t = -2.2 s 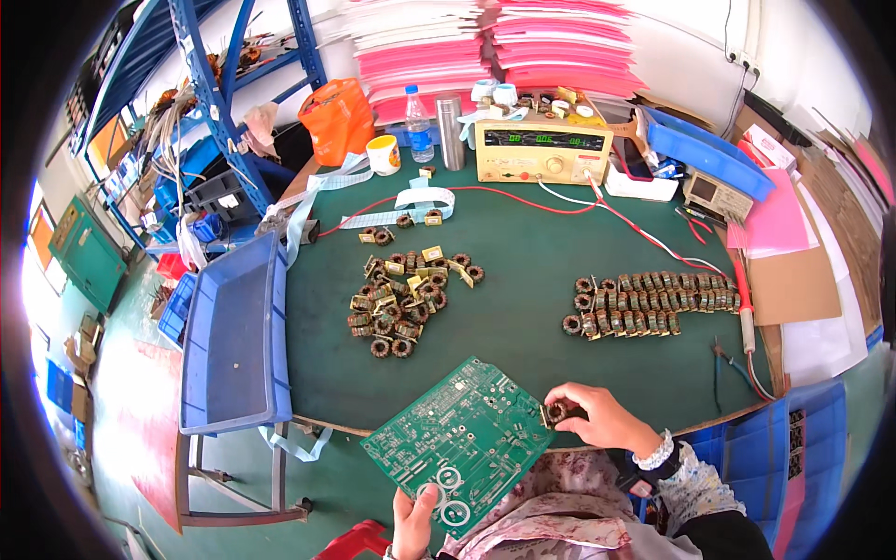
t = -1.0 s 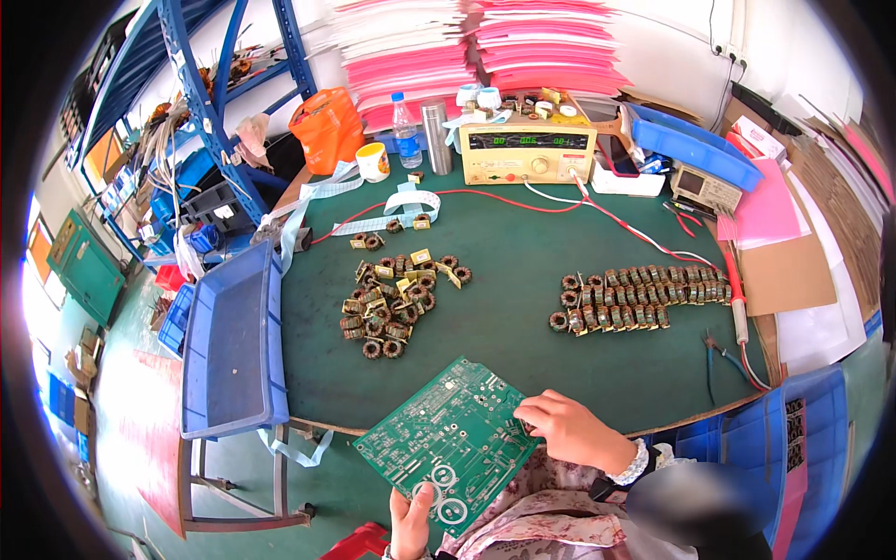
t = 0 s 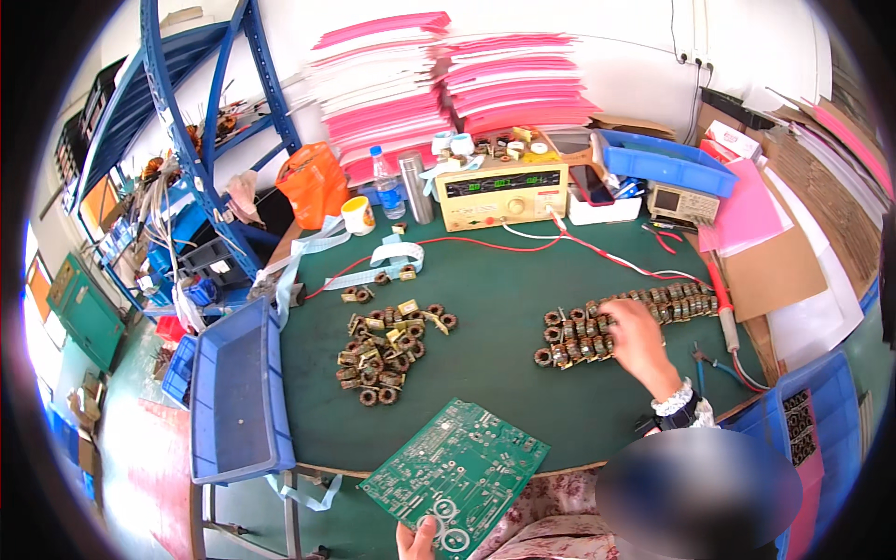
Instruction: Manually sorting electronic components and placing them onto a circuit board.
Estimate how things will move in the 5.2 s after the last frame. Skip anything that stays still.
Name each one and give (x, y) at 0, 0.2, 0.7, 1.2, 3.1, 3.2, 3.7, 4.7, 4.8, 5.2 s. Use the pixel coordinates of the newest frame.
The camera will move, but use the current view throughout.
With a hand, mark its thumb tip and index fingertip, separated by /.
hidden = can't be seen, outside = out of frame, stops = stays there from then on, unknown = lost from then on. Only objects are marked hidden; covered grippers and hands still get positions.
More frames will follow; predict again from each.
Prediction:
green circuit board: (455, 476) (453, 477) (451, 483) (458, 477) (484, 449) stops
copper toroidal inductor: (638, 358) (657, 337) (657, 337) (657, 337) hidden hidden hidden hidden hidden hidden
copper toroidal inductor: (447, 322) (447, 322) (473, 365) (545, 443) (673, 333) stops
copper toroidal inductor: (399, 228) (399, 228) (399, 228) (399, 228) (399, 228) (399, 228) (399, 228) (409, 219) (410, 219) (468, 306)
left hand: (428, 518)/(432, 509) (430, 519)/(430, 508) (423, 529)/(422, 510) (433, 515)/(431, 496) (435, 508)/(430, 493) (426, 508)/(421, 494) (288, 418)/(298, 417) (400, 510)/(406, 510) (379, 496)/(390, 500) (359, 410)/(358, 399)
right hand: (616, 329)/(606, 308) (490, 352)/(476, 331) (474, 376)/(473, 357) (549, 454)/(543, 436) (679, 337)/(672, 308) (678, 332)/(671, 303) (605, 241)/(594, 233) (417, 232)/(408, 224) (418, 227)/(411, 217) (453, 304)/(436, 291)

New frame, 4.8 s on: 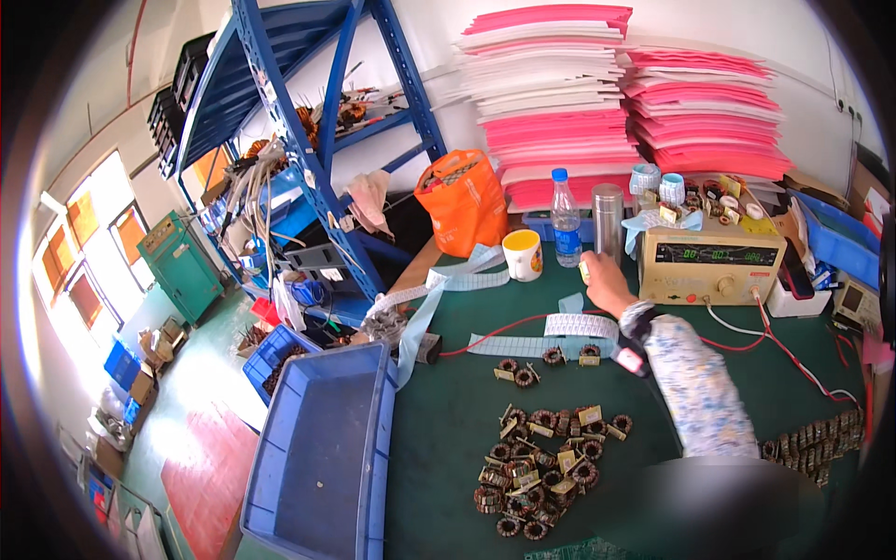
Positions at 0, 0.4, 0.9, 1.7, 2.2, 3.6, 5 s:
green circuit board: (574, 550) (574, 550) (574, 550) (574, 550) (574, 550) (598, 545) outside
copper toroidal inductor: (585, 272) (645, 409) hidden hidden hidden hidden hidden
copper toroidal inductor: (505, 370) (505, 370) (508, 392) (528, 421) (523, 416) hidden hidden
copper toroidal inductor: (525, 377) (525, 377) (525, 377) (525, 377) (541, 422) hidden hidden
copper toroidal inductor: (553, 356) (553, 356) (553, 356) (553, 356) (590, 419) hidden hidden
copper toroidal inductor: hidden hidden hidden hidden hidden outside (832, 465)
pile of copper toroidal inductors: (539, 466) (539, 466) (538, 463) (606, 484) stops
left hand: outside (491, 546)/(492, 530) (510, 460)/(500, 432) (592, 472)/(589, 446) (529, 423)/(522, 402) outside outside
right hand: (590, 282)/(584, 267) (629, 403)/(609, 380) (503, 408)/(506, 390) (601, 398)/(585, 381) (618, 407)/(587, 402) outside (826, 474)/(836, 453)

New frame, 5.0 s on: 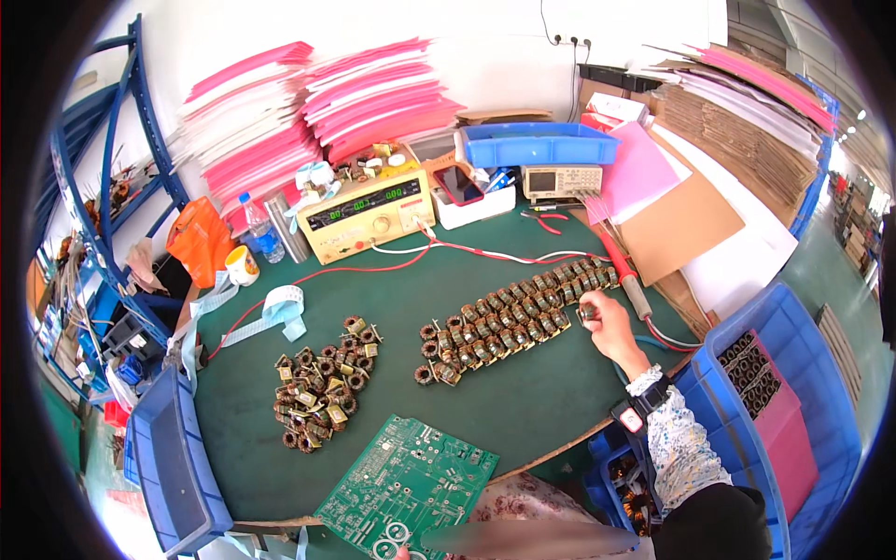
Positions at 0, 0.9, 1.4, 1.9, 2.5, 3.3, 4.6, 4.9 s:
green circuit board: (407, 490) (409, 500) (403, 520) (400, 522) (402, 522) (398, 524) (397, 516) (398, 530)
copper toroidal inductor: hidden hidden (352, 371) (420, 433) (459, 472) (457, 492) hidden hidden
copper toroidal inductor: hidden hidden hidden (349, 412) (349, 412) (349, 412) (349, 412) (389, 417)
left hand: (422, 552)/(416, 537) outside/(412, 546) outside outside outside outside outside outside
right hand: (588, 322)/(582, 301) (595, 325)/(588, 305) (377, 394)/(349, 376) (419, 437)/(417, 415) (467, 481)/(447, 462) (468, 506)/(446, 489) (403, 416)/(367, 401) (404, 421)/(382, 413)

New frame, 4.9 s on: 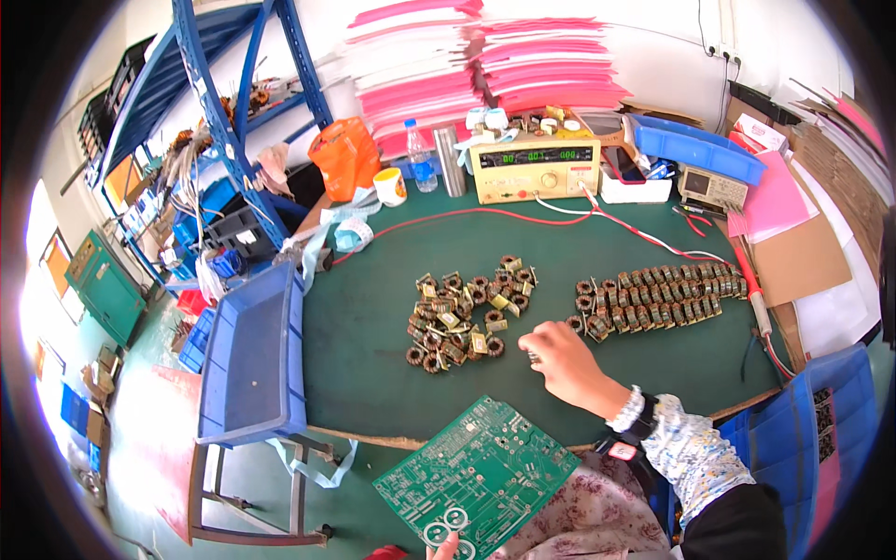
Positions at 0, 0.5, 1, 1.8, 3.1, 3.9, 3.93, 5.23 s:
copper toroidal inductor: (536, 354) (578, 433) (562, 442) (650, 345) hidden hidden hidden hidden
copper toroidal inductor: (494, 346) (494, 346) (494, 346) (494, 346) (534, 385) (566, 445) (565, 445) (735, 305)
right hand: (542, 365)/(527, 350) (579, 447)/(573, 424) (564, 456)/(552, 437) (650, 359)/(656, 330) (530, 401)/(527, 372) (573, 455)/(559, 436) (572, 454)/(557, 437) (741, 316)/(737, 295)

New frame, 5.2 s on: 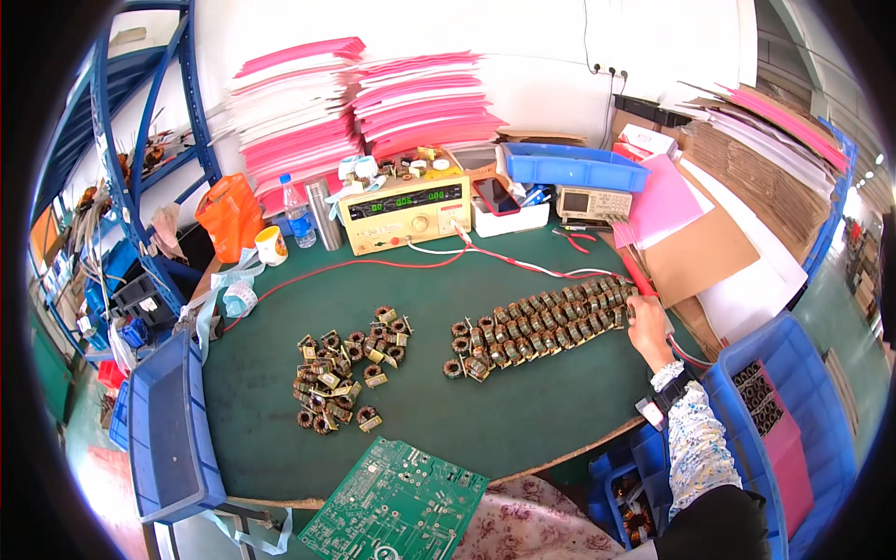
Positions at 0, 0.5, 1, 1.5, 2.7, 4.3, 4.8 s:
green circuit board: (395, 510) (396, 511) (394, 532) (401, 524) (392, 521) (385, 542) (375, 543)
copper toroidal inductor: (368, 419) (368, 419) (390, 436) (456, 463) (454, 487) hidden hidden
copper toroidal inductor: (374, 375) (374, 375) (374, 375) (374, 375) (374, 375) (385, 395) (468, 420)
right hand: (640, 321)/(631, 303) (531, 359)/(516, 335) (417, 449)/(385, 435) (468, 475)/(454, 449) (463, 506)/(445, 477) (403, 408)/(378, 389) (477, 438)/(461, 417)

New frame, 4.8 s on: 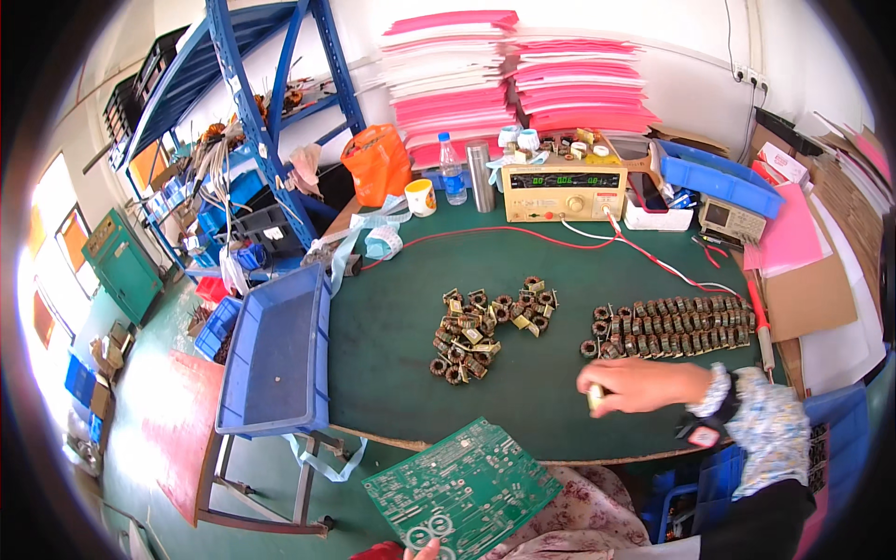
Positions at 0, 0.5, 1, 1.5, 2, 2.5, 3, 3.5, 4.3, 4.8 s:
green circuit board: (463, 493) (413, 479) (499, 440) (499, 444) (493, 445) (491, 444) (487, 445) (488, 459) (478, 464) (475, 463)
copper toroidal inductor: (598, 398) (764, 254) (585, 404) (591, 426) (572, 433) (712, 338) (743, 335) hidden hidden hidden
copper toroidal inductor: hidden hidden hidden hidden hidden hidden hidden (535, 316) (565, 431) (560, 446)
left hand: outside/(414, 534) (371, 539)/(388, 513) (463, 482)/(470, 467) (468, 485)/(471, 469) (469, 487)/(476, 472) (470, 499)/(460, 478) (475, 509)/(460, 479) (469, 527)/(463, 493) (460, 525)/(453, 497) (452, 516)/(453, 494)
right hand: (599, 416)/(591, 394) (764, 282)/(739, 260) (576, 420)/(575, 391) (587, 438)/(584, 419) (567, 444)/(566, 422) (718, 348)/(720, 327) (751, 347)/(753, 324) (541, 340)/(531, 321) (567, 439)/(561, 417) (564, 456)/(555, 436)

